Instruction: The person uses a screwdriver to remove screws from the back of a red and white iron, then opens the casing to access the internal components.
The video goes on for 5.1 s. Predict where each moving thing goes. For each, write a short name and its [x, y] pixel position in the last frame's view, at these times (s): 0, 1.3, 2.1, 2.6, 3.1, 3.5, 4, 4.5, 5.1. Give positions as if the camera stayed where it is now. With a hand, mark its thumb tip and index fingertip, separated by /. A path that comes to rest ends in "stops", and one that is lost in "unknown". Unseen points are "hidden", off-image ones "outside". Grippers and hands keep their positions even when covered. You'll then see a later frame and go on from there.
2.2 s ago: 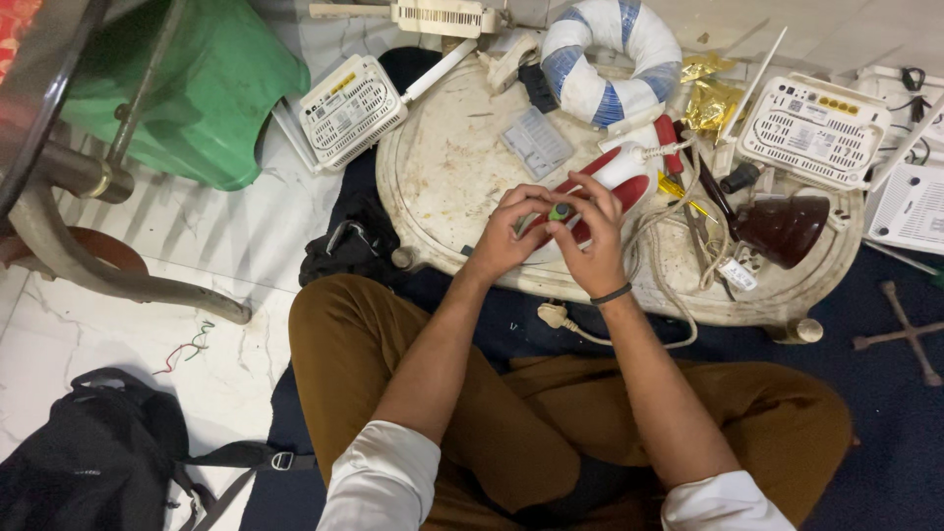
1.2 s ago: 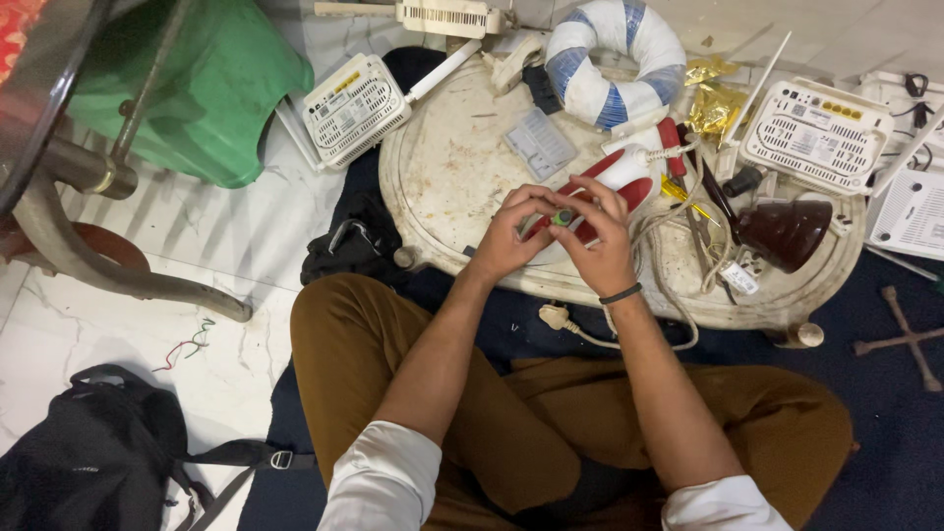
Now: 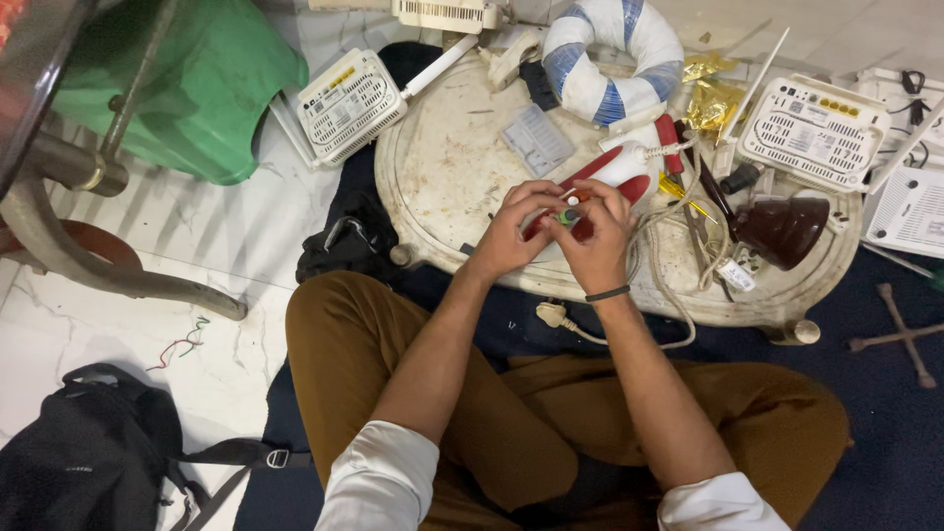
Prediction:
red and white iron: [597, 184] [601, 183] [599, 183] [600, 183] [599, 183] [602, 182] [601, 183] [592, 189] [587, 202]
green-handled screwdriver: [568, 217] [561, 204] [558, 206] [562, 207] [559, 206] [561, 208] [559, 208] [606, 186] [720, 168]
left hand: [553, 232]/[560, 212] [557, 225]/[556, 204] [554, 225]/[554, 211] [556, 227]/[554, 215] [555, 227]/[558, 209] [552, 229]/[561, 210] [554, 226]/[555, 211] [573, 256]/[552, 178] [547, 245]/[541, 188]
right hand: [545, 225]/[567, 213] [553, 220]/[561, 209] [549, 222]/[557, 208] [548, 221]/[560, 207] [551, 223]/[562, 207] [548, 222]/[561, 211] [546, 217]/[559, 204] [584, 198]/[583, 181] [700, 174]/[696, 171]

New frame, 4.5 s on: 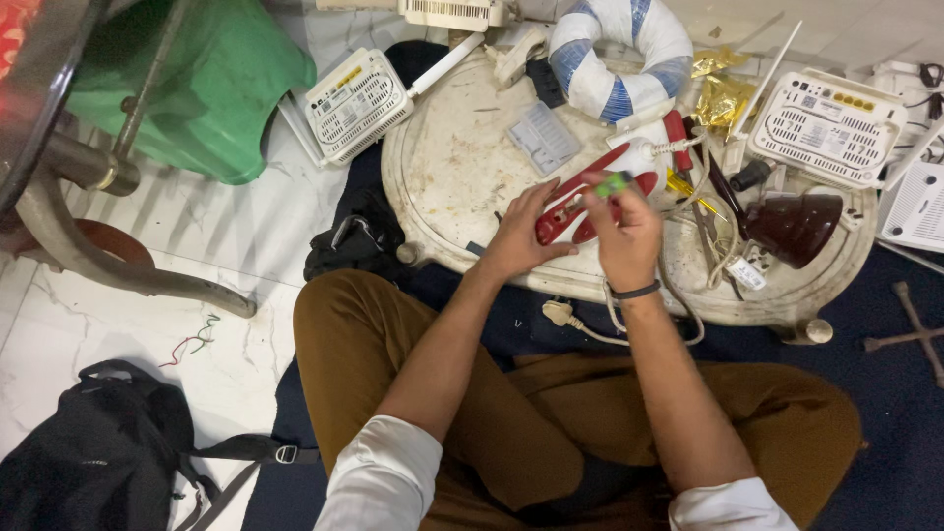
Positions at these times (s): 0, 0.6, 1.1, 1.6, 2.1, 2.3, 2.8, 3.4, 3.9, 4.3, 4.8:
red and white iron: [596, 189] [591, 202] [585, 220] [567, 207] [554, 200] [541, 195] [518, 185] [562, 201] [552, 188] stops
green-handled screwdriver: [609, 186] [726, 167] [662, 212] [641, 219] [630, 226] [615, 228] [605, 230] [648, 220] [671, 202] [665, 192] [622, 203]
left hand: [577, 256]/[556, 178] [551, 245]/[545, 188] [541, 255]/[549, 196] [517, 212]/[512, 165] [571, 232]/[557, 200] [598, 265]/[569, 200] [561, 233]/[546, 194] [553, 222]/[561, 200] [538, 194]/[548, 178] [546, 202]/[555, 185] [550, 207]/[556, 190]
right hand: [587, 197]/[586, 181] [705, 174]/[702, 171] [628, 219]/[643, 199] [610, 229]/[622, 224] [610, 239]/[611, 238] [597, 238]/[592, 234] [594, 246]/[577, 225] [632, 230]/[615, 229] [675, 199]/[655, 184] [663, 197]/[664, 170] [599, 228]/[608, 192]

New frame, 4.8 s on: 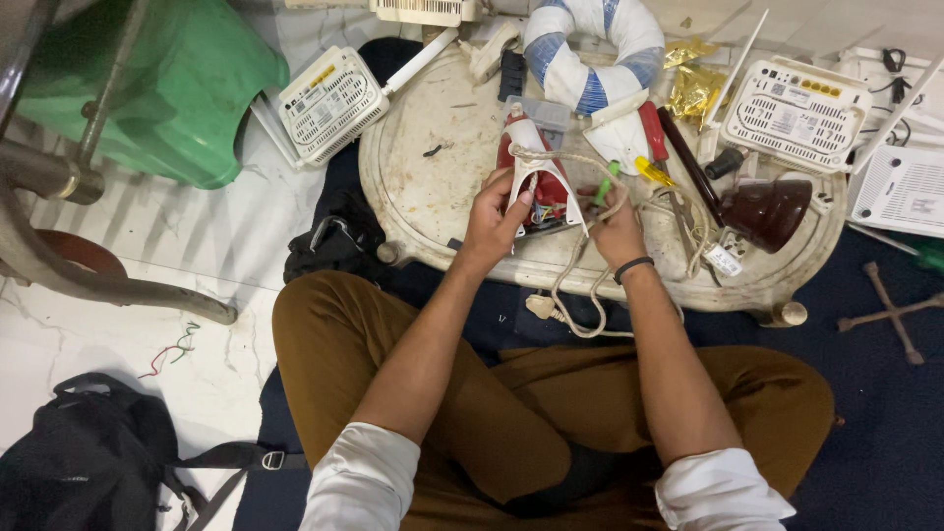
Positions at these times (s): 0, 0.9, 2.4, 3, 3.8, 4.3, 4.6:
left hand: [529, 195]/[536, 179] [534, 200]/[537, 179] [525, 192]/[531, 179] [512, 190]/[531, 171] [516, 192]/[535, 180] [531, 199]/[545, 193] [543, 212]/[552, 196]
right hand: [581, 216]/[589, 179] [557, 246]/[567, 239] [587, 212]/[595, 186] [609, 181]/[619, 147] [615, 197]/[611, 164] [545, 229]/[587, 186] [546, 232]/[585, 185]

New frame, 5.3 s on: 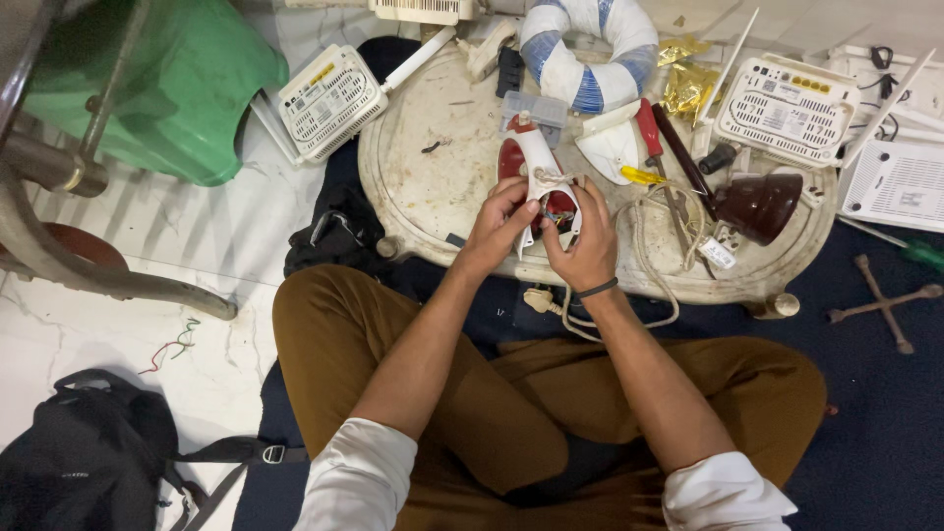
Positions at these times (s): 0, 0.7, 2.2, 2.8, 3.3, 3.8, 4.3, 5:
left hand: [537, 204]/[547, 191] [545, 219]/[539, 187] stops
right hand: [547, 221]/[573, 183] [544, 223]/[571, 187] [628, 211]/[642, 191] [630, 216]/[651, 192] [629, 221]/[644, 188] [634, 218]/[668, 194] [635, 214]/[675, 188] [642, 210]/[676, 174]

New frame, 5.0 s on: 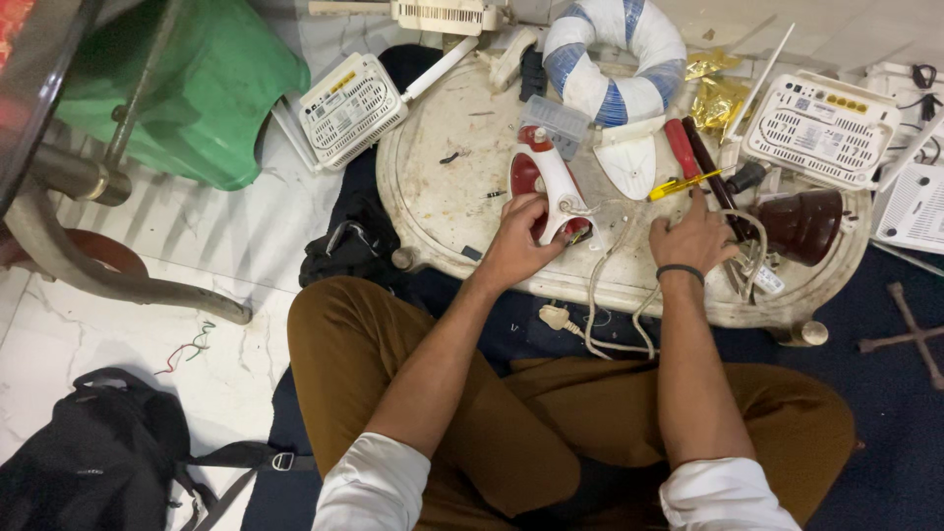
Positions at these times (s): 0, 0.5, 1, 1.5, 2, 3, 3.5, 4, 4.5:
yellow screwdriver: [674, 186] [674, 186] [674, 186] [658, 199] [656, 198] [654, 206] [659, 205] [654, 206] [644, 202]
red-handled tool: [681, 149] [680, 151] [664, 158] [653, 165] [651, 163] [653, 161] [656, 160] [657, 162] [649, 165]
left hand: [567, 237]/[558, 210] [566, 239]/[558, 209] [565, 244]/[563, 209] [566, 243]/[563, 209] [568, 241]/[564, 210] [553, 264]/[539, 207] [462, 174]/[462, 154] [454, 171]/[456, 161] [458, 167]/[458, 160]
right hand: [663, 225]/[700, 189] [670, 223]/[703, 185] [670, 223]/[696, 189] [671, 224]/[683, 199] [669, 220]/[681, 197] [654, 205]/[654, 181] [655, 202]/[659, 182] [656, 200]/[663, 180] [667, 197]/[676, 182]

